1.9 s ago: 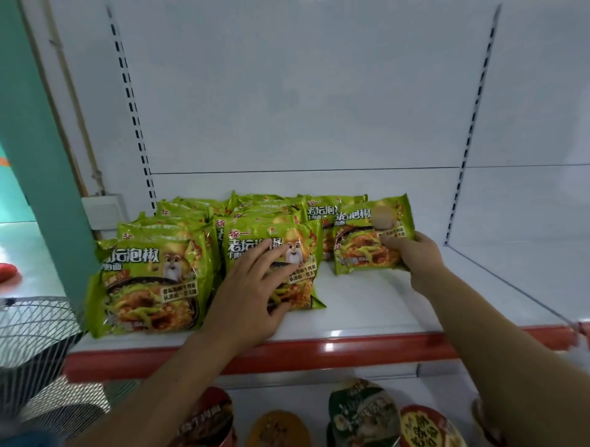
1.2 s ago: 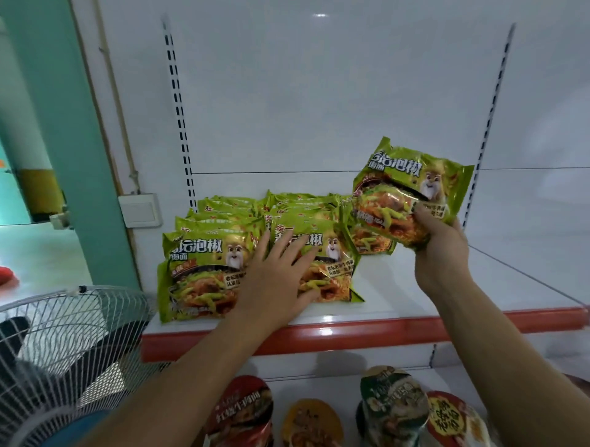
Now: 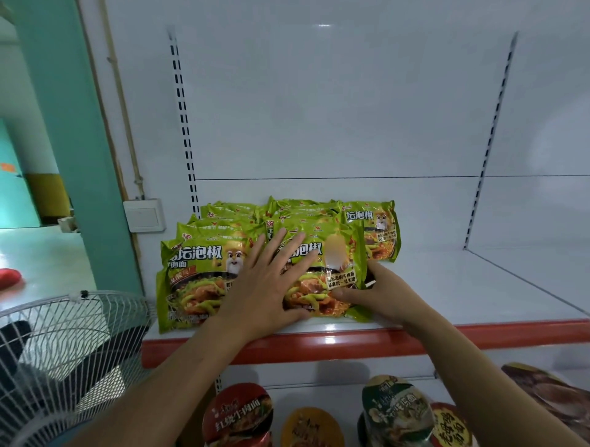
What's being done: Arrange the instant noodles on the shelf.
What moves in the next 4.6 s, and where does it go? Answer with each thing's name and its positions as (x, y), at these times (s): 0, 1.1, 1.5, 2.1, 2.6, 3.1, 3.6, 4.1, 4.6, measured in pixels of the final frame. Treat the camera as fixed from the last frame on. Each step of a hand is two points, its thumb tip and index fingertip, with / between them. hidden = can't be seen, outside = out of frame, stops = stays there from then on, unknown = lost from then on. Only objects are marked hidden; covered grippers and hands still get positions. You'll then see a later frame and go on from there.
green instant noodle packet: (323, 272) (326, 271) (319, 272) (319, 272) (319, 272) (312, 273) stops
green instant noodle packet: (373, 230) (392, 219) (386, 190) (213, 280) (208, 280) (201, 281) (209, 278) stops
left hand: (315, 313)/(314, 246) (347, 294)/(343, 252) (239, 271)/(227, 219) (181, 301)/(171, 256) (206, 317)/(168, 256) (218, 317)/(166, 233) (228, 319)/(181, 236) (225, 319)/(180, 240) (231, 319)/(185, 242)
right hand: (330, 289)/(343, 272) (395, 219)/(401, 220) (396, 194)/(404, 195) (230, 278)/(256, 283) (217, 292)/(259, 265) (301, 264)/(341, 230) (283, 283)/(349, 248) (292, 286)/(347, 253) (308, 284)/(351, 256)

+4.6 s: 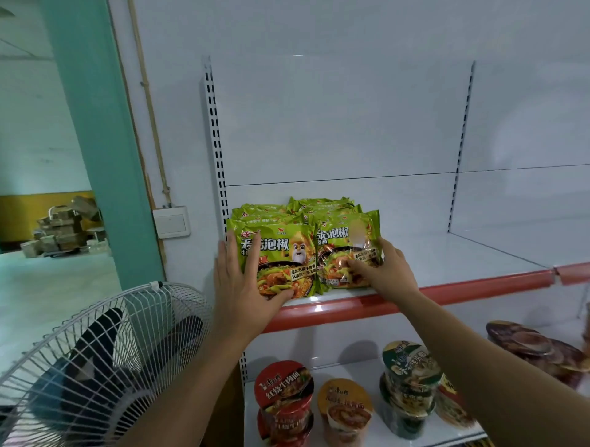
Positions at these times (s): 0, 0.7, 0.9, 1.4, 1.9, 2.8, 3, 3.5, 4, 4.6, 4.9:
red instant noodle cup: (284, 394) (284, 394) (284, 394) (284, 394) (285, 389) (277, 389) stops
red instant noodle cup: (286, 431) (286, 431) (286, 431) (286, 431) (293, 437) (282, 438) (281, 442) (281, 443) (280, 440) (282, 436) (280, 431)
left hand: (296, 289)/(255, 231) (344, 281)/(341, 276) (352, 333)/(355, 343) (316, 436)/outside (281, 394)/(280, 396) (271, 435)/(267, 425) (266, 426)/(263, 413) (262, 422)/(261, 424) (260, 422)/(259, 428) (259, 423)/(261, 415) (251, 415)/(254, 410)
right hand: (348, 259)/(375, 237) (387, 254)/(392, 251) (391, 281)/(392, 285) (344, 373)/(345, 367) (300, 378)/(305, 382) (295, 385)/(303, 383) (294, 387)/(301, 381) (297, 377)/(296, 377) (309, 393)/(298, 395) outside/(294, 422) outside/(293, 425)

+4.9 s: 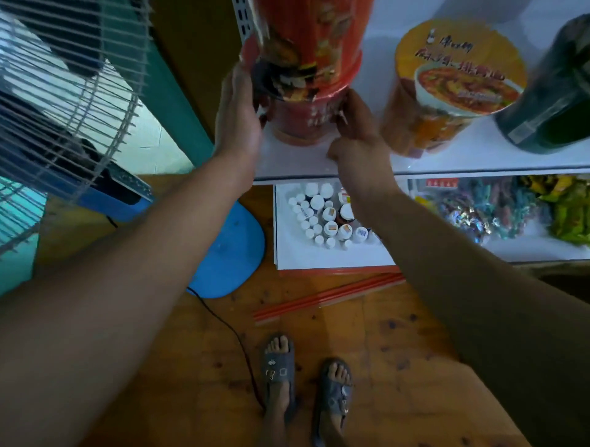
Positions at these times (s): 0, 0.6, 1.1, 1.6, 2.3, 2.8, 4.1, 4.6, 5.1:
red instant noodle cup: (309, 28) (308, 44) (298, 46) (300, 27) outside outside outside (302, 2) outside
red instant noodle cup: (304, 112) (304, 114) (301, 125) (302, 118) stops
left hand: (245, 62)/(256, 64) (251, 57)/(264, 54) (255, 73)/(264, 69) (258, 66)/(233, 39) (316, 68)/outside (300, 43)/outside (296, 90)/(251, 40) (280, 82)/(250, 24) (277, 86)/(259, 12)
right hand: (329, 154)/(331, 99) (327, 157)/(338, 101) (321, 168)/(339, 99) (316, 97)/(376, 22) (341, 91)/(347, 29) outside (327, 90)/(365, 4) (326, 84)/(356, 6) (298, 81)/(355, 5)

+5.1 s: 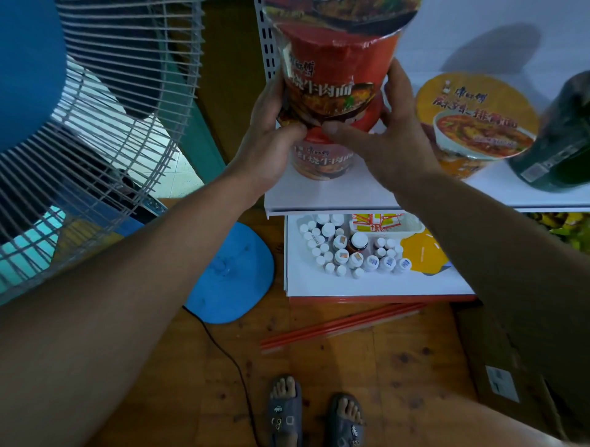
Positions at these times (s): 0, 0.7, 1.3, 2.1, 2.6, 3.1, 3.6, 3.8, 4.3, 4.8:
red instant noodle cup: (339, 55) (337, 59) (329, 59) (287, 78) stops
yellow instant noodle cup: (473, 122) (473, 122) (473, 122) (464, 120) (447, 112) (441, 123) (437, 120) (441, 119) (436, 119) (436, 119)
dark green instant noodle cup: outside outside outside outside outside outside outside outside outside (579, 74)
left hand: (306, 128)/(292, 65) (301, 129)/(281, 80) (298, 127)/(274, 92) (456, 127)/(432, 122) (436, 102)/(408, 109) (420, 125)/(413, 119) (428, 120)/(415, 121) (432, 123)/(434, 136) outside/(565, 170) (588, 122)/(547, 115)
right hand: (328, 124)/(379, 61) (335, 133)/(379, 72) (331, 134)/(371, 84) (508, 127)/(505, 119) (499, 116)/(488, 105) (491, 134)/(490, 126) (482, 130)/(481, 119) (491, 129)/(480, 135) outside outside

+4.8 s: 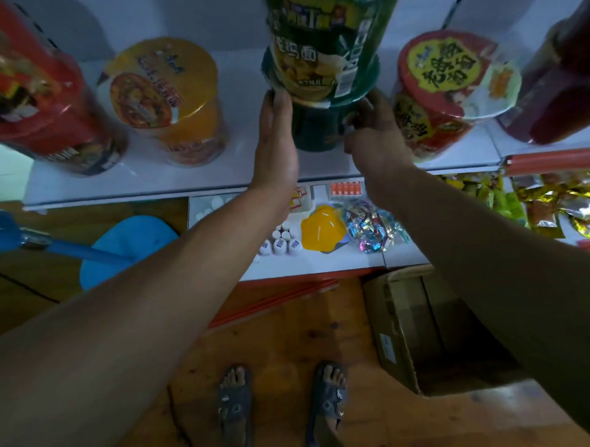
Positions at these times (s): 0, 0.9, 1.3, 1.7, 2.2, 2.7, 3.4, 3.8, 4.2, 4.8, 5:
dark green instant noodle cup: (324, 41) (297, 49) (293, 58) (291, 50) (294, 32) (295, 28) (298, 31) (296, 33) (289, 20) (275, 21) (275, 21)
dark green instant noodle cup: (320, 120) (303, 113) (300, 131) (297, 130) (294, 125) stops
left hand: (282, 92)/(280, 87) (235, 54)/(252, 62) unknown
right hand: (350, 142)/(359, 85) (333, 139)/(336, 88) (351, 94)/(333, 97) (330, 82)/(333, 76) (341, 79)/(328, 39) (343, 69)/(357, 29) (323, 106)/(342, 29) (324, 101)/(334, 30) (322, 102)/(337, 31) (393, 71)/(382, 53) (467, 80)/(463, 69)

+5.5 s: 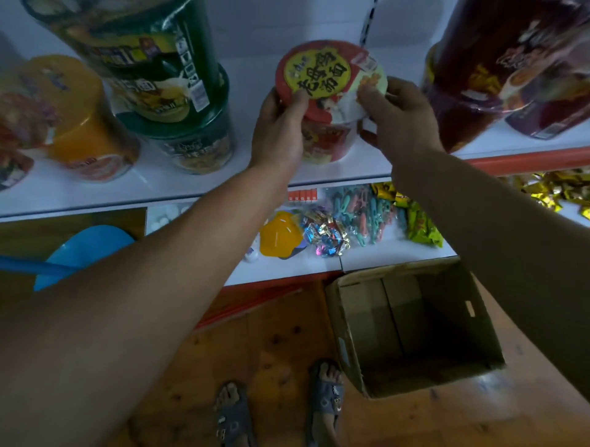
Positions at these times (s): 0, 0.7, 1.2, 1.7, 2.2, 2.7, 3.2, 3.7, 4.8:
red noodle cup with yellow label: (329, 95) (316, 102) (302, 93) (296, 98) stops
purple instant noodle cup: (507, 41) (507, 41) (507, 41) (507, 41) (507, 41) (527, 10) (487, 28) (464, 41) (486, 25)
purple instant noodle cup: (466, 111) (466, 111) (466, 111) (466, 111) (466, 111) (449, 118) (437, 121) (432, 124) (448, 112)
left hand: (301, 90)/(299, 90) (287, 117)/(288, 110) (290, 108)/(271, 99) (291, 144)/(292, 144) (440, 213)/(422, 199) (469, 143)/(441, 75) (440, 139)/(421, 58) (416, 131)/(388, 59) (444, 108)/(412, 43)
right hand: (359, 87)/(365, 88) (350, 80)/(344, 89) (332, 74)/(334, 76) (367, 113)/(368, 115) (498, 151)/(501, 139) (510, 123)/(514, 92) (496, 128)/(485, 103) (484, 130)/(473, 97) (500, 78)/(499, 39)

